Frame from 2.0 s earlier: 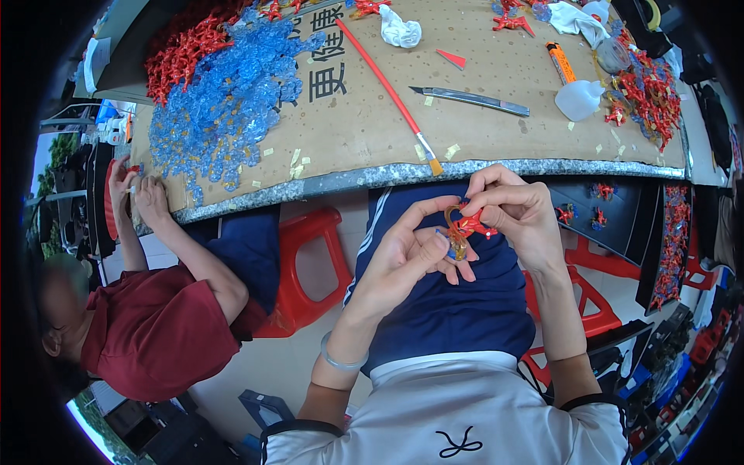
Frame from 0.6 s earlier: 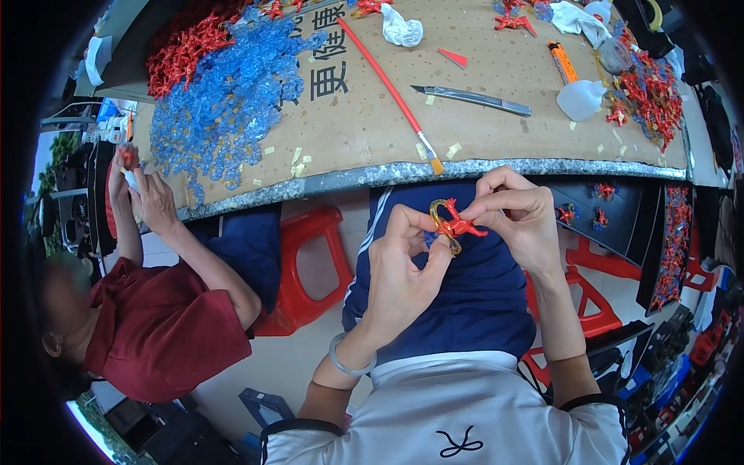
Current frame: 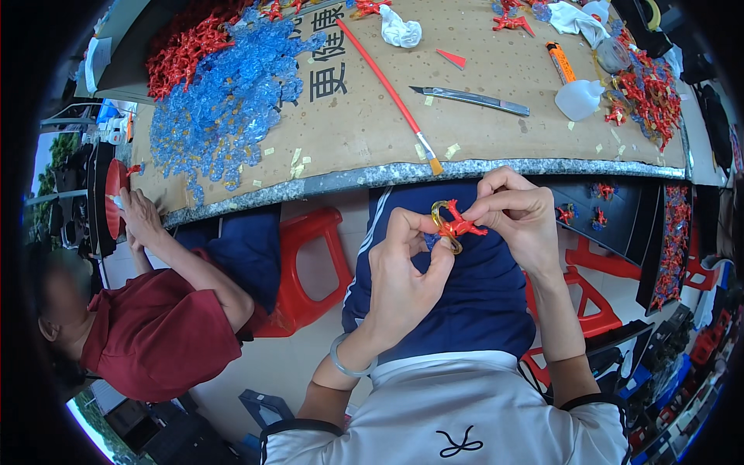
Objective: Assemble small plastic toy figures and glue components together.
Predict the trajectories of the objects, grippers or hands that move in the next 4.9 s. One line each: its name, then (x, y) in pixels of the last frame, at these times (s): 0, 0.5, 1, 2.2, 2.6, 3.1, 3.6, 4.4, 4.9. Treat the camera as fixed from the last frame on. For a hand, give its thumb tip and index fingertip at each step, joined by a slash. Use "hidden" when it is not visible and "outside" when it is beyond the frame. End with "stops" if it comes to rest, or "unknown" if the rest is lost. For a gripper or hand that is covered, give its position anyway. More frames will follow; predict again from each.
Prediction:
red toy figure with gold ring and blue base: (452, 228) (462, 233) (465, 234) (569, 193) hidden hidden hidden hidden hidden
red toy figure with gold ring and blue base: hidden hidden hidden hidden hidden hidden hidden (381, 136) (436, 154)
left hand: (445, 239)/(430, 229) (450, 235)/(452, 230) (453, 238)/(457, 232) (378, 171)/(372, 139) outside outside outside (361, 139)/(363, 151) (425, 148)/(426, 138)
right hand: (471, 226)/(466, 208) (474, 221)/(470, 208) (477, 222)/(472, 210) (577, 198)/(579, 192) (521, 231)/(521, 222) (491, 224)/(485, 210) (506, 217)/(505, 200) (404, 114)/(394, 77) (459, 132)/(453, 129)

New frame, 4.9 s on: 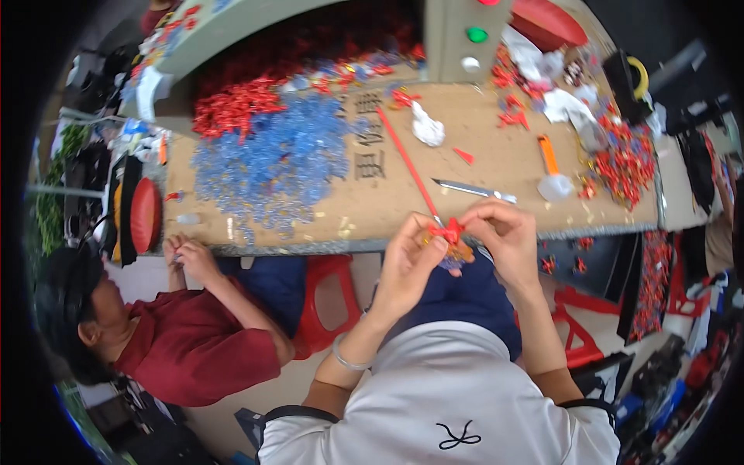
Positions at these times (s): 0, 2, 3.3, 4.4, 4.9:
small white glue bottle: (556, 187) (556, 187) (516, 257) (500, 266) (499, 265)
left hand: (445, 240)/(445, 230) (458, 256)/(447, 223) (443, 246)/(444, 220) stops
right hand: (465, 224)/(462, 222) (467, 226)/(467, 229) (499, 272)/(525, 240) (490, 275)/(504, 247) (491, 274)/(504, 246)

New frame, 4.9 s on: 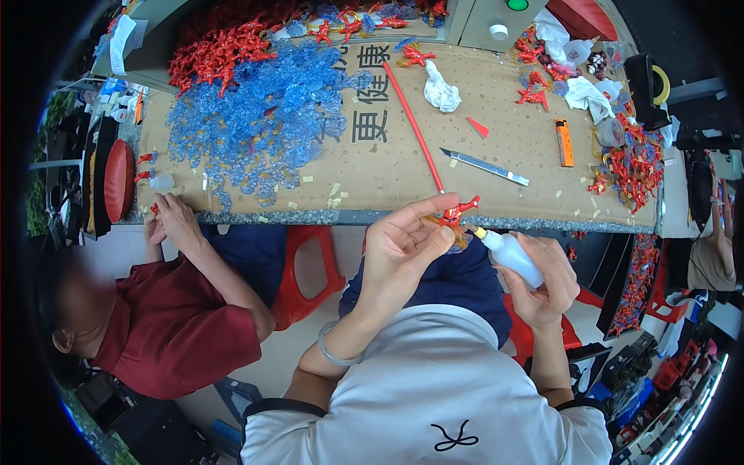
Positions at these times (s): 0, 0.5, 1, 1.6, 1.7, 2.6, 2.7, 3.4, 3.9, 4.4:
red toy figure with gold ring and blue base: (453, 220) (454, 220) (450, 214) (476, 236) (473, 239) (471, 237) (471, 237) (470, 226) (471, 232) (475, 235)
small white glue bottle: (513, 257) (514, 257) (562, 214) (563, 183) stops
left hand: (451, 231)/(451, 199) (453, 233)/(453, 200) (447, 226)/(439, 181) (479, 249)/(455, 196) (481, 253)/(460, 199) (475, 249)/(464, 207) (472, 245)/(464, 206) (454, 224)/(469, 208) (455, 241)/(457, 229) (458, 245)/(458, 234)
right hand: (500, 263)/(521, 236) (500, 263)/(521, 238) (550, 216)/(571, 192) (524, 225)/(529, 210) (489, 232)/(491, 226) (480, 221)/(486, 233) (480, 219)/(486, 233) (484, 222)/(486, 212) (485, 224)/(486, 219) (488, 230)/(489, 226)

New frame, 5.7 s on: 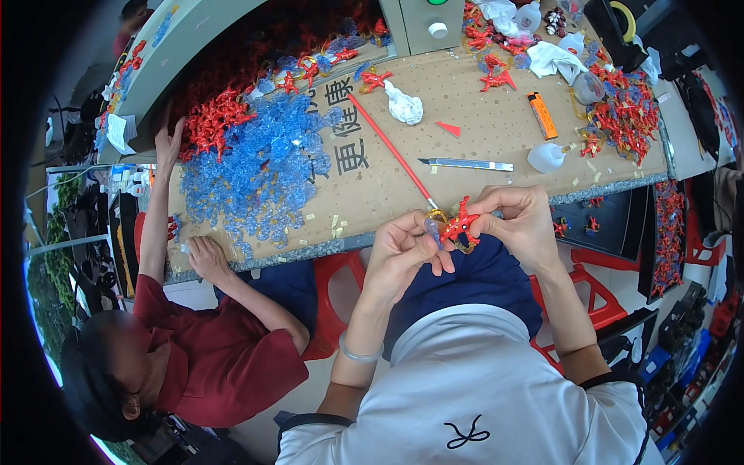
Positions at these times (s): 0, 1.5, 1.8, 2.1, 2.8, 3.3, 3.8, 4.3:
red toy figure with gold ring and blue base: (457, 226) (437, 233) (432, 229) (432, 227) (431, 222) (432, 223) (392, 247) (382, 251)
left hand: (431, 236)/(444, 224) (432, 245)/(412, 201) (433, 242)/(407, 203) (435, 240)/(412, 200) (432, 230)/(431, 199) (428, 238)/(432, 201) (377, 257)/(392, 221) (360, 259)/(378, 232)
right hand: (466, 225)/(465, 215) (452, 214)/(443, 203) (448, 226)/(444, 214) (449, 223)/(443, 209) (441, 208)/(444, 179) (463, 197)/(458, 179) (457, 198)/(453, 191) (472, 153)/(471, 147)

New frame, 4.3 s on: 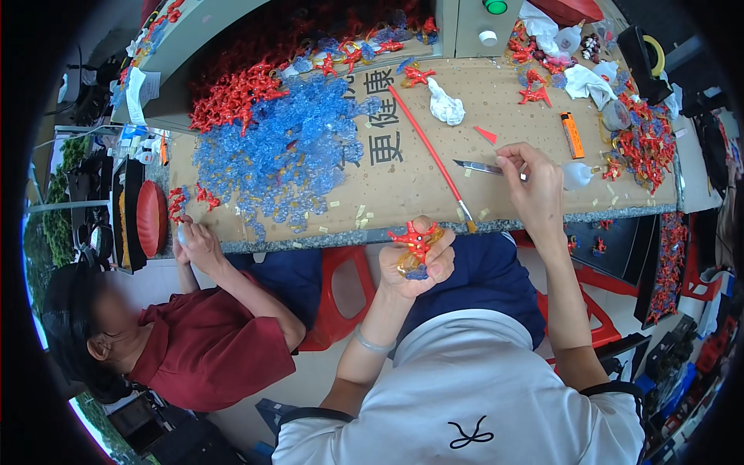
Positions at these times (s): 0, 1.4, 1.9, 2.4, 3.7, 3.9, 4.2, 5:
red toy figure with gold ring and blue base: (416, 246) (444, 241) (448, 240) (453, 242) (440, 241) (440, 240) (443, 240) (453, 241)
small red triangular scraper: (486, 135) (452, 230) hidden hidden (496, 209) (477, 231) (486, 227) (461, 220)
left hand: (392, 252)/(415, 226) (436, 249)/(449, 216) (441, 249)/(449, 212) (445, 253)/(452, 214) (431, 250)/(441, 212) (430, 247)/(439, 213) (430, 249)/(441, 213) (443, 247)/(465, 219)
right hand: (507, 161)/(507, 155) (465, 233)/(466, 226) (472, 236)/(474, 229) (472, 237)/(476, 228) (498, 209)/(499, 191) (482, 230)/(477, 201) (486, 223)/(480, 206) (472, 224)/(466, 215)

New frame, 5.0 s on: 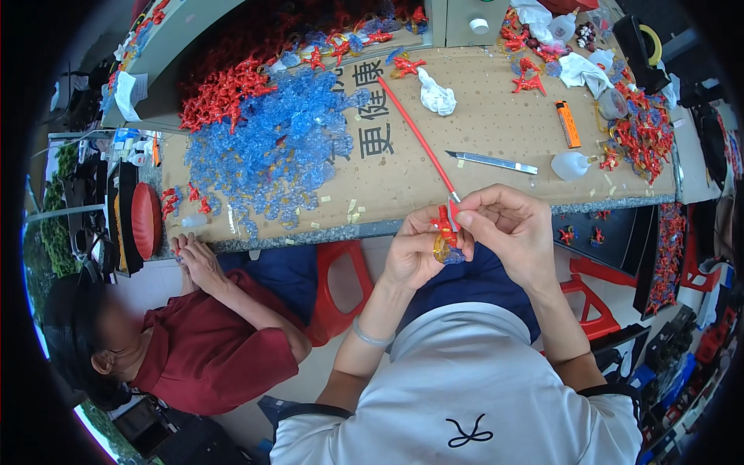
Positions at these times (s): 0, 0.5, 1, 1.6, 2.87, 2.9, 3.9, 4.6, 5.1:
red toy figure with gold ring and blue base: (446, 235) (450, 238) (440, 239) (410, 241) (431, 220) (431, 221) (444, 225) stops
small red triangular scraper: (453, 214) (457, 218) (487, 166) (487, 120) stops
silver craft knife: (492, 162) (492, 162) (492, 162) (492, 162) (473, 219) (472, 219) (481, 219) stops
left hand: (436, 241)/(458, 212) (440, 249)/(462, 216) (428, 243)/(447, 210) (396, 242)/(413, 215) (413, 221)/(433, 184) (415, 222)/(434, 185) (429, 228)/(454, 194) stops
right hand: (465, 217)/(459, 208) (468, 224)/(463, 215) (497, 173)/(494, 164) (499, 122)/(500, 120) (470, 222)/(451, 202) (471, 223)/(451, 202) (477, 221)/(463, 203) stops

